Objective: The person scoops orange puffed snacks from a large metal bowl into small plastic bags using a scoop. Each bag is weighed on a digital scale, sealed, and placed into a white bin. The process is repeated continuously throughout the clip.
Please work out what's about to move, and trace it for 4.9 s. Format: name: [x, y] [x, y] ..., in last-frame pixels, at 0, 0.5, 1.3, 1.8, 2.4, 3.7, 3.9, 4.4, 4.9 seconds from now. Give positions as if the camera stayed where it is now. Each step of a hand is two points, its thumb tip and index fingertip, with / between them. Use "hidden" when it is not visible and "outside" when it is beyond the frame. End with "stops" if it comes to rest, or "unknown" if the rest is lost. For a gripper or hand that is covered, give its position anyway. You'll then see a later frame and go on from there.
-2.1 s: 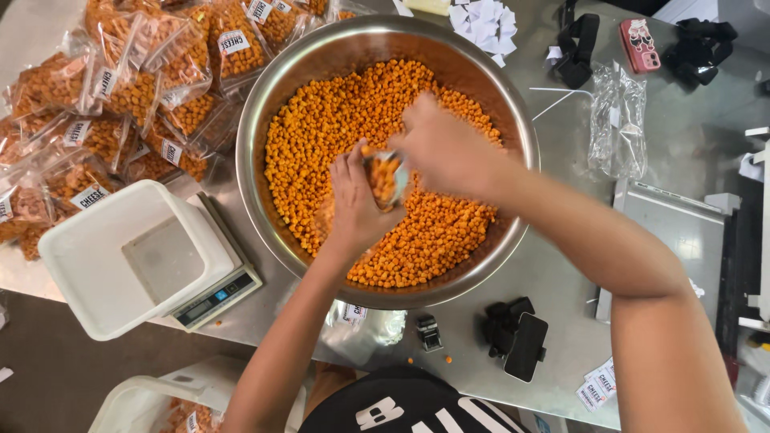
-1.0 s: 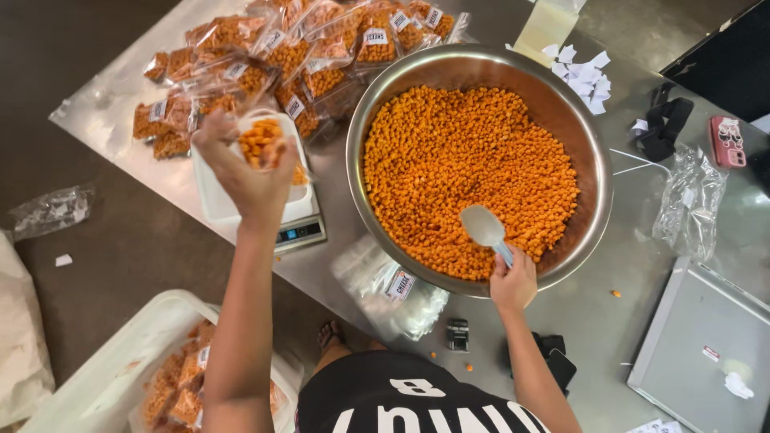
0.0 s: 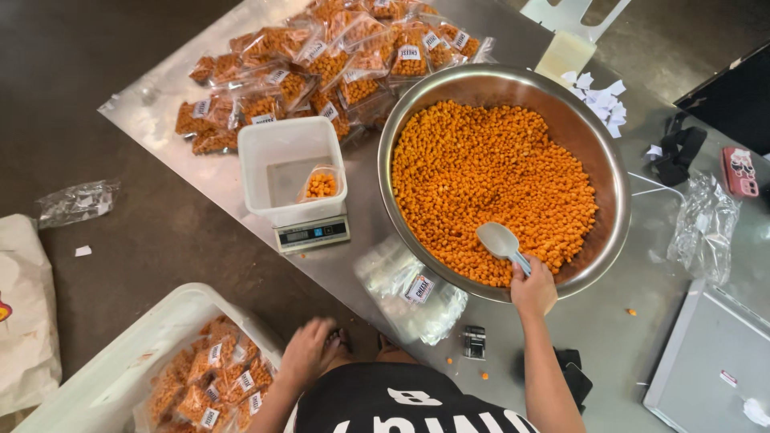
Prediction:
gray plastic scoop: [503, 244] [524, 267] [478, 262] [481, 265] [486, 253] stops
small clear zip bag with label: [320, 185] [320, 185] [320, 185] [320, 185] [309, 172] [337, 113] [300, 117] [323, 182] [323, 182]
left hand: [342, 340]/[335, 319] [294, 394]/[277, 397] [293, 400]/[275, 400] [297, 337]/[284, 327] [290, 150]/[293, 146] [297, 66]/[301, 70] [241, 92]/[245, 92] [277, 206]/[263, 170] [304, 208]/[287, 173]
right hand: [515, 259]/[525, 251] [546, 270]/[545, 261] [484, 259]/[495, 253] [493, 262]/[502, 253] [489, 263]/[499, 251] stops

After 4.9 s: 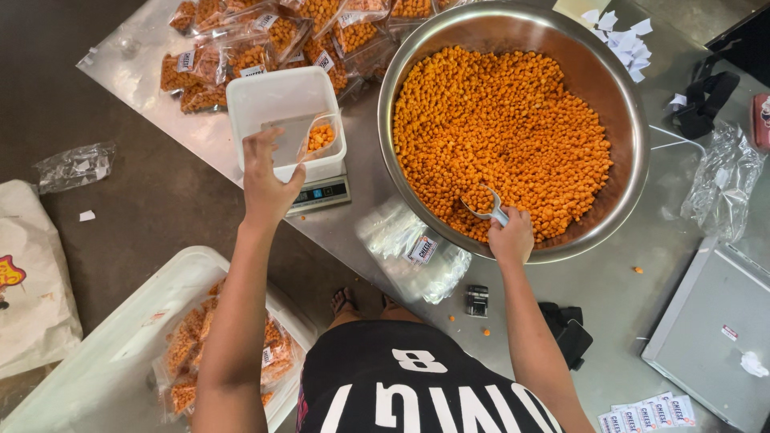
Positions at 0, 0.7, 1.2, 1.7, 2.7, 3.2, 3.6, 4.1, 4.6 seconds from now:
small clear zip bag with label: [319, 138] [322, 139] [319, 126] [383, 301] [407, 284] [415, 297] [299, 314] hidden hidden
small clear zip bag with label: [414, 253] [414, 253] [414, 253] [414, 253] [414, 253] [414, 253] [414, 253] [414, 253] [405, 271]
left hand: [301, 167]/[280, 129] [339, 149]/[302, 101] [308, 117]/[314, 104] [353, 282]/[359, 268] [388, 303]/[396, 295] [394, 297]/[393, 296] [301, 322]/[305, 301] [343, 326]/[334, 299] [366, 261]/[376, 272]
right hand: [492, 217]/[502, 206] [492, 216]/[503, 206] [500, 208]/[526, 191] [407, 271]/[404, 265] [414, 310]/[415, 295] [437, 313]/[436, 309] [405, 288]/[421, 249] [424, 282]/[427, 255] [436, 291]/[432, 278]

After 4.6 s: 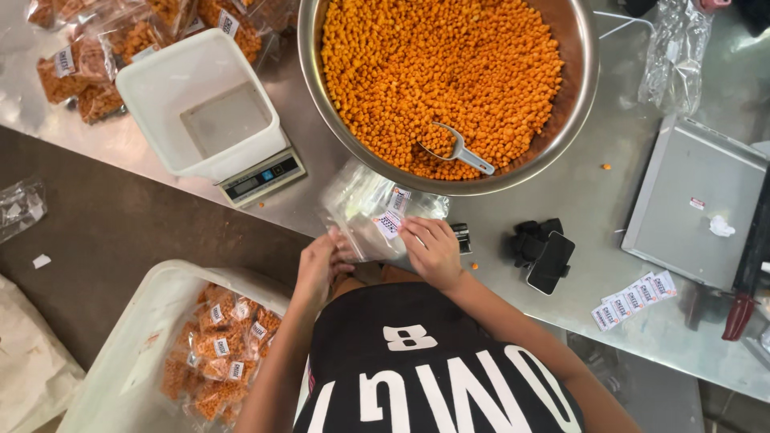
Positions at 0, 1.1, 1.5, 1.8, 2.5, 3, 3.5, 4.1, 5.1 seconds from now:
gray plastic scoop: [455, 148] [455, 148] [455, 148] [455, 148] [455, 148] [455, 148] [442, 150] [454, 152] [437, 104]
small clear zip bag with label: [374, 229] [367, 267] [338, 244] [308, 227] [289, 268] [297, 217] [285, 254] [308, 301] [386, 130]
left hand: [332, 229]/[346, 238] [378, 277]/[371, 275] [353, 245]/[347, 251] [343, 242]/[333, 236] [376, 262]/[343, 198] [384, 258]/[374, 209] [339, 255]/[295, 212] [304, 293]/[273, 259] [436, 139]/[413, 73]
right hand: [409, 240]/[401, 229] [386, 269]/[388, 263] [372, 256]/[364, 246] [359, 244]/[342, 235] [368, 240]/[356, 238] [386, 243]/[366, 226] [446, 151]/[435, 142] [475, 157]/[477, 134] [474, 101]/[463, 74]

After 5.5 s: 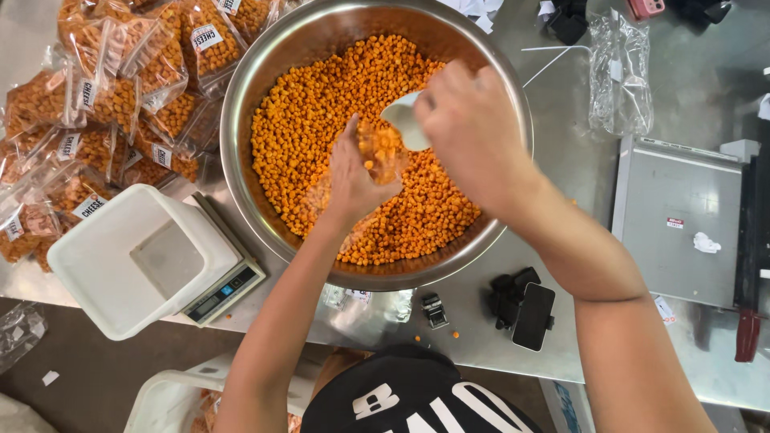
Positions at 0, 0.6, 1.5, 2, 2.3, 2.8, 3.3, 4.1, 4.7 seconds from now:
gray plastic scoop: [409, 118] [378, 190] [357, 154] [419, 142] [411, 216] [422, 196] [424, 196] [422, 196] [406, 203]
small clear zip bag with label: [363, 171] [335, 158] [352, 191] [228, 182] [68, 253] [151, 266] [151, 266] [152, 256] outside
left hand: [398, 179]/[352, 114] [356, 162]/[304, 108] [372, 185]/[333, 131] [226, 175]/[130, 162] [86, 235]/outside [120, 306]/[76, 316] [141, 314]/[121, 291] [135, 255]/[132, 256] outside
right hand: [437, 121]/[432, 105] [380, 193]/[376, 177] [375, 135]/[371, 132] [456, 153]/[453, 128] [430, 224]/[432, 205] [432, 209]/[441, 194] [433, 208]/[443, 194] [431, 208]/[448, 183] [243, 392]/[218, 398]

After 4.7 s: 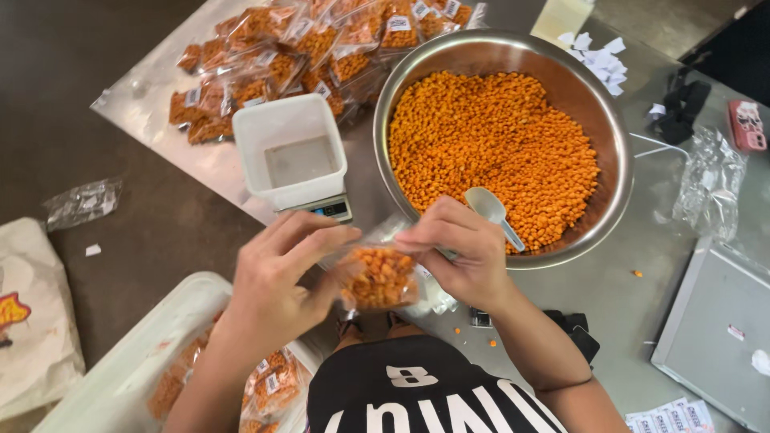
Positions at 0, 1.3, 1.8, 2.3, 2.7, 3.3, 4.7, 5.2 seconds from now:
gray plastic scoop: [492, 213] [492, 213] [492, 213] [492, 213] [492, 213] [492, 213] [596, 178] [512, 200]
small clear zip bag with label: [419, 269] [419, 269] [415, 271] [424, 283] [415, 329] [385, 265] [377, 261] [434, 214]
left hand: [335, 253]/[346, 240] [332, 387]/[315, 399] [373, 312]/[369, 302] [398, 290]/[401, 292] [419, 337]/[409, 338] [430, 307]/[433, 299] [396, 294]/[368, 229] [457, 242]/[440, 174]
right hand: [401, 244]/[395, 232] [410, 283]/[415, 262] [379, 271]/[402, 262] [397, 331]/[406, 322] [419, 325]/[413, 332] [421, 293]/[414, 274] [611, 196]/[595, 178] [527, 215]/[523, 202]

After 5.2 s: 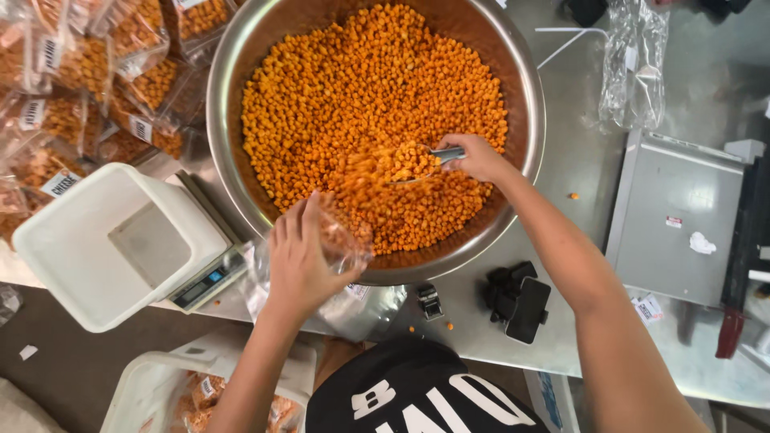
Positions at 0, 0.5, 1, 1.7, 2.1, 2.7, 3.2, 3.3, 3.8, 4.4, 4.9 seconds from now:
gray plastic scoop: [419, 161] [396, 151] [434, 108] [414, 93] [388, 105] [436, 145] [422, 187] [424, 185] [383, 168] [269, 180] [356, 166]
small clear zip bag with label: [315, 256] [363, 173] [342, 155] [294, 126] [359, 161] [237, 132] [128, 248] [132, 253] stops
left hand: [363, 258]/[310, 193] [407, 183]/[364, 113] [376, 168]/[317, 97] [338, 141]/[249, 66] [384, 161]/[328, 73] [274, 134]/[147, 79] [158, 226]/[41, 247] [181, 250]/[66, 279] [114, 401]/outside outside [146, 295]/[77, 274]
right hand: [442, 167]/[434, 152] [432, 144]/[416, 127] [451, 107]/[442, 96] [449, 107]/[436, 78] [428, 100]/[411, 72] [469, 149]/[475, 126] [438, 196]/[444, 185] [440, 190]/[447, 180] [397, 186]/[402, 169] [310, 200]/[302, 173] [379, 189]/[384, 170]

